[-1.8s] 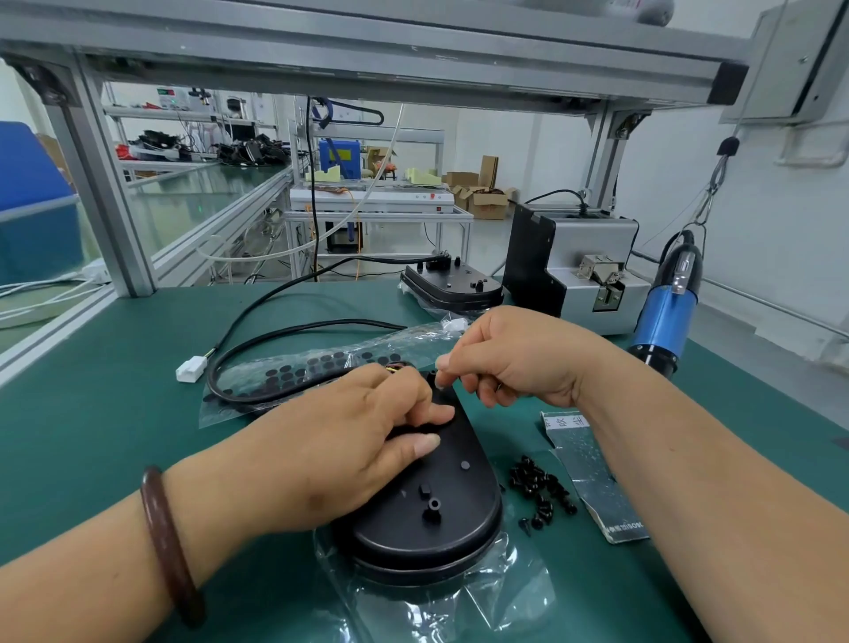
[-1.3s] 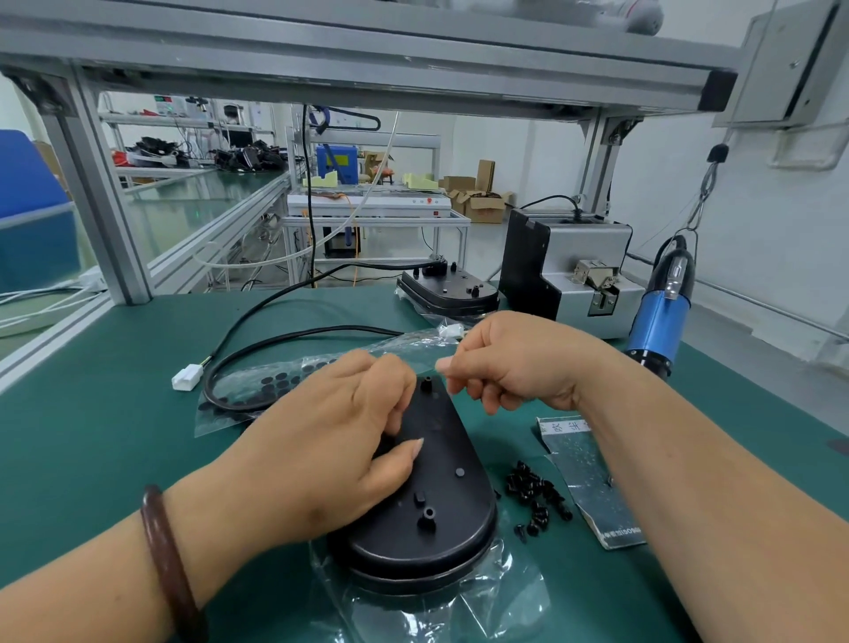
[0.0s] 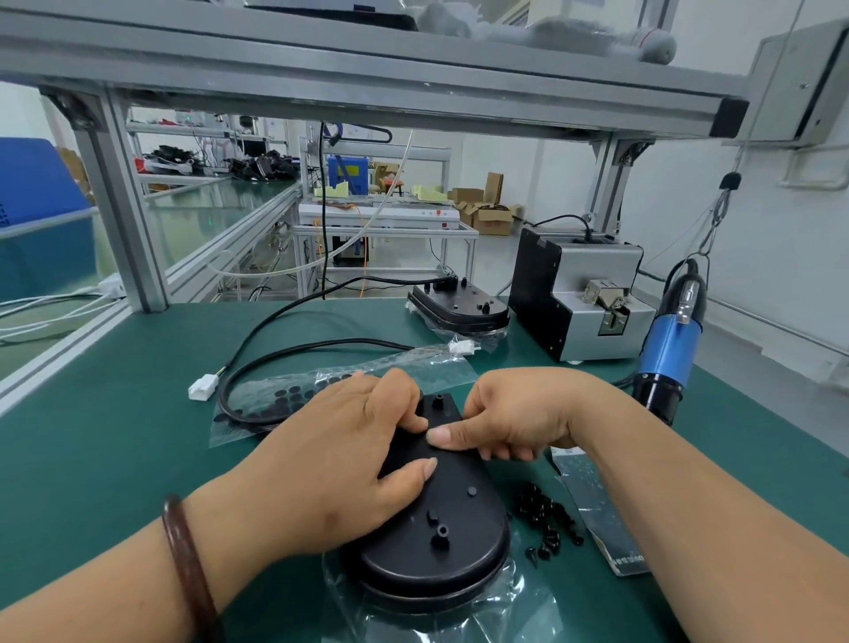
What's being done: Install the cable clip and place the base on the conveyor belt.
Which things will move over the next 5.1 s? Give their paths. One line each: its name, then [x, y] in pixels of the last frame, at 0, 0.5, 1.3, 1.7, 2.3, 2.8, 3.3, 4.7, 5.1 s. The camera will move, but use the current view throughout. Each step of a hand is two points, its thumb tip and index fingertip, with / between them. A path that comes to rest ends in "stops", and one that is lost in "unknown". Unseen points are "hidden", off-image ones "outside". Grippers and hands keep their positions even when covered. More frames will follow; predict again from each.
black oval plastic base: [430, 509] [430, 509] [430, 509] [430, 509] [430, 509] [430, 509] [430, 509] outside hidden
black cable with white connector: [265, 358] [275, 353] [226, 256] [413, 286] [463, 352] [517, 349] [464, 483] [166, 398] outside
left hand: [440, 464]/[411, 423] [266, 342]/[284, 326] [276, 233]/[287, 238] [407, 260]/[435, 196] [439, 307]/[473, 252] [320, 277]/[340, 253] [336, 406]/[365, 422] [4, 355]/outside unknown
right hand: [420, 434]/[480, 451] [440, 426]/[490, 461] [446, 342]/[468, 374] [473, 241]/[436, 311] [462, 298]/[476, 333] [504, 304]/[510, 337] [471, 430]/[495, 446] [218, 330]/[189, 337] outside

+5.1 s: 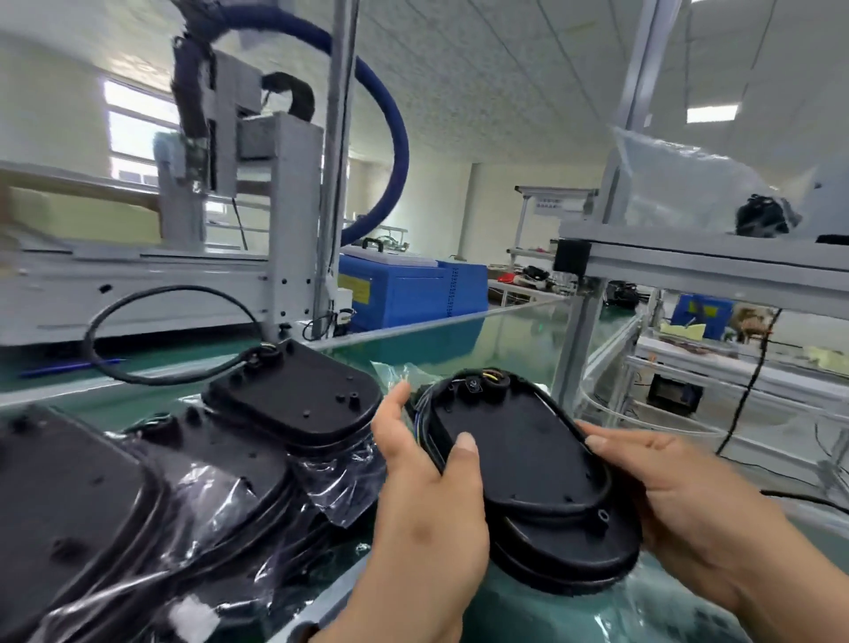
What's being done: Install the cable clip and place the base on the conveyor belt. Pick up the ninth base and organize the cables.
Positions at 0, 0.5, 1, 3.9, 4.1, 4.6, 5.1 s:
black oval plastic base: [528, 475] [303, 382] [244, 383] hidden hidden hidden hidden
black cable with white connector: [564, 510] [340, 400] [277, 385] hidden hidden hidden hidden
black cable with white connector: [803, 499] hidden hidden [756, 495] [776, 500] [804, 542] [803, 563]
left hand: [461, 420]/[415, 366] [228, 348]/[149, 298] [160, 362]/[60, 307] outside outside outside outside
right hand: [577, 446]/[547, 441] [364, 353]/[332, 358] [298, 348]/[248, 357] outside outside outside outside

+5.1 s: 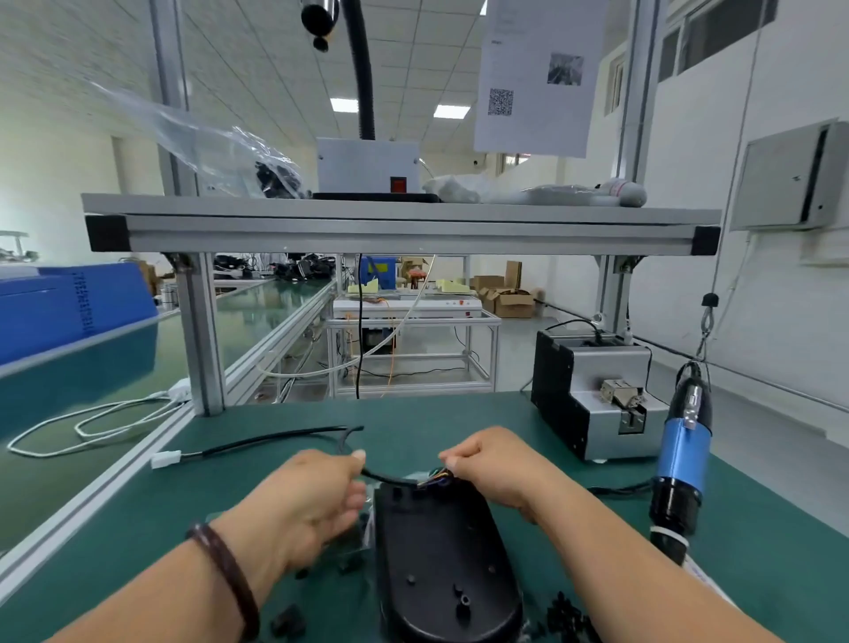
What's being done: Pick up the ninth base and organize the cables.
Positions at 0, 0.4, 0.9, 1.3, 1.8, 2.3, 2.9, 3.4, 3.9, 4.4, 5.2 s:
black oval plastic base: [444, 563] [444, 563] [444, 563] [444, 563] [444, 563] [444, 563] [433, 541] stops
black cable with white connector: [338, 431] [439, 343] [420, 340] [378, 367] [361, 328] [366, 375] [377, 416] [423, 448] [400, 445] [344, 448] [367, 408]
clear bag of black round pads: [348, 530] [348, 530] [348, 530] [348, 530] [348, 530] [348, 530] [348, 530] [348, 530] [348, 530] [289, 533] [340, 455]
left hand: [363, 453]/[367, 472] [427, 339]/[440, 371] [353, 366]/[353, 402] [355, 347]/[357, 332] [347, 325]/[355, 331] [352, 368]/[333, 390] [406, 508]/[403, 474] [415, 442]/[422, 439] [398, 480]/[395, 470] [311, 533]/[293, 515] [362, 470]/[359, 429]
right hand: [450, 461]/[443, 470] [448, 400]/[448, 371] [427, 396]/[426, 368] [405, 351]/[398, 360] [498, 343]/[488, 351] [510, 375]/[512, 370] [524, 388]/[521, 382] [414, 479]/[404, 467] [400, 481]/[404, 475] [406, 472]/[396, 475] [427, 458]/[419, 462]

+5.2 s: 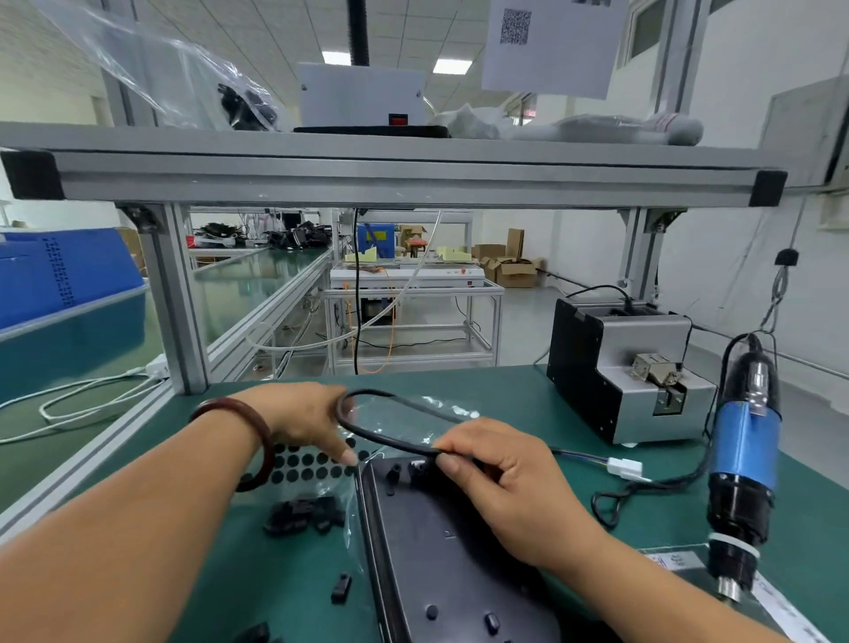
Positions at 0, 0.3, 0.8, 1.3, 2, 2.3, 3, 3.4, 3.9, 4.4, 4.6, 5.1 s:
black cable with white connector: [365, 392] [372, 418] [360, 425] [356, 428] [361, 429] [361, 432] [353, 436] [352, 429] [405, 464] stops
clear bag of black round pads: [332, 451] [360, 435] [344, 442] stops
bunch of small black cable clips: [305, 516] [305, 516] [302, 515] [328, 526] [284, 617] [308, 546] [301, 514] [250, 536] stops
small black cable clip: hidden hidden hidden hidden hidden hidden hidden [288, 467] [403, 441] [415, 444] [432, 432] [419, 479]
left hand: [361, 459]/[358, 411] [359, 431]/[350, 366] [329, 468]/[324, 483] [362, 607]/[374, 485] [286, 631]/[325, 549] [351, 532]/[329, 528] [347, 512]/[336, 490] [318, 455]/[294, 472] [403, 424]/[405, 436] [410, 437]/[416, 434] [389, 439]/[398, 433] [414, 493]/[409, 504]
right hand: [439, 452]/[429, 456] [441, 454]/[428, 455] [435, 459]/[426, 465] [423, 469]/[414, 475] [431, 471]/[428, 482] [429, 482]/[421, 488] [420, 484]/[415, 493] [430, 451]/[412, 441] [412, 441]/[394, 424] [419, 442]/[398, 428] [433, 433]/[418, 421] [421, 475]/[403, 468]

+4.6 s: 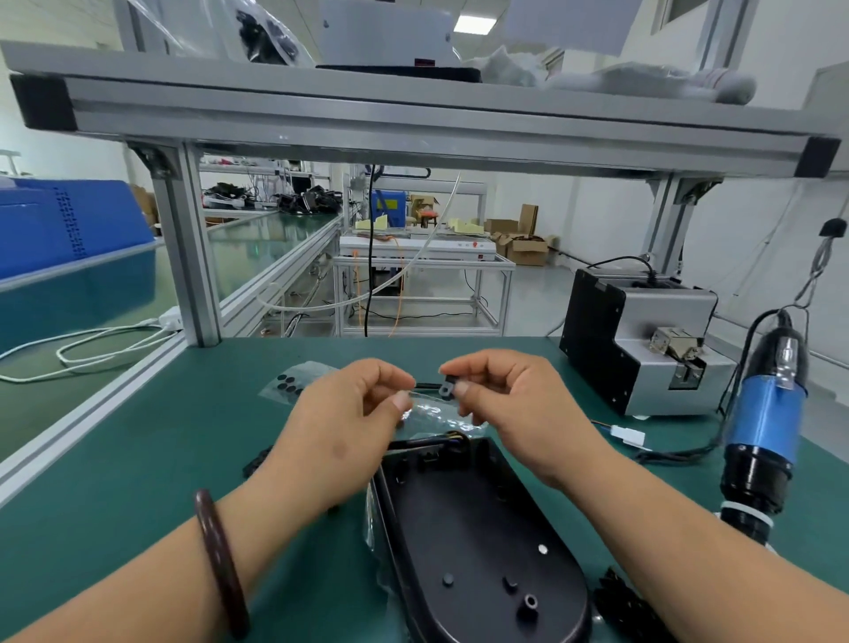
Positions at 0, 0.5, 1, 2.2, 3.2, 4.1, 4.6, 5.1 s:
small black cable clip: [448, 388] [434, 433] [431, 437] [435, 454] [436, 455] [436, 455] [442, 448] [440, 447]
small black screw: hidden hidden hidden hidden [499, 442] [437, 444] [445, 438] hidden
left hand: [405, 393]/[414, 388] [428, 447]/[423, 456] [424, 438]/[423, 419] [424, 444]/[445, 439] [422, 448]/[445, 443] [437, 465]/[454, 440] [442, 459]/[452, 447] [439, 453]/[456, 438]
right hand: [449, 390]/[436, 376] [435, 431]/[419, 421] [435, 433]/[421, 422] [604, 552]/[592, 560] [501, 434]/[503, 443] [440, 439]/[440, 447] [447, 432]/[437, 437] [446, 435]/[429, 441]

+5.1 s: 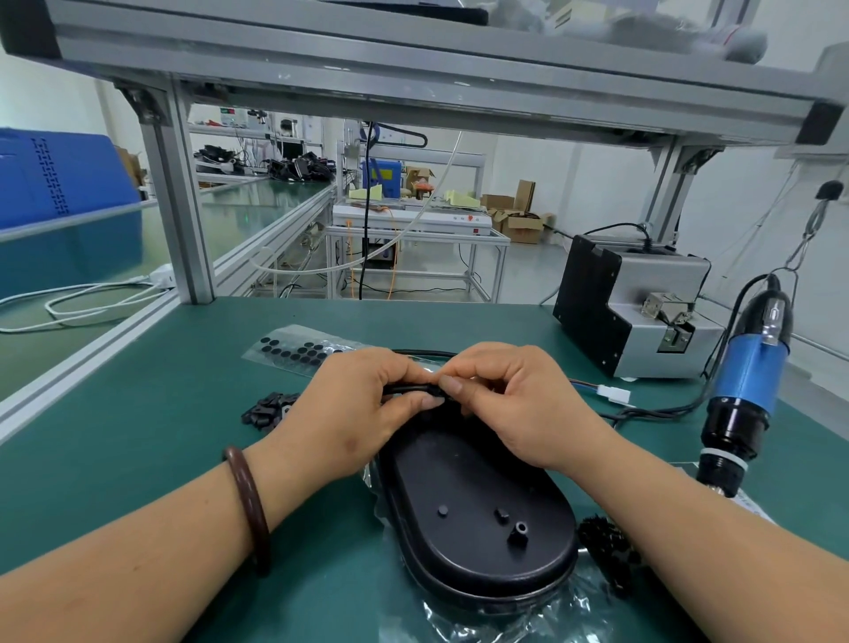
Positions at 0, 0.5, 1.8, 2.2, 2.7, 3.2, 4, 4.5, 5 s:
left hand: [436, 400]/[454, 384] [435, 398]/[453, 388] [435, 398]/[447, 388] [429, 389]/[423, 406] [432, 382]/[429, 395] [432, 376]/[445, 366] [419, 387]/[438, 385] [424, 386]/[441, 388] [423, 382]/[438, 390]

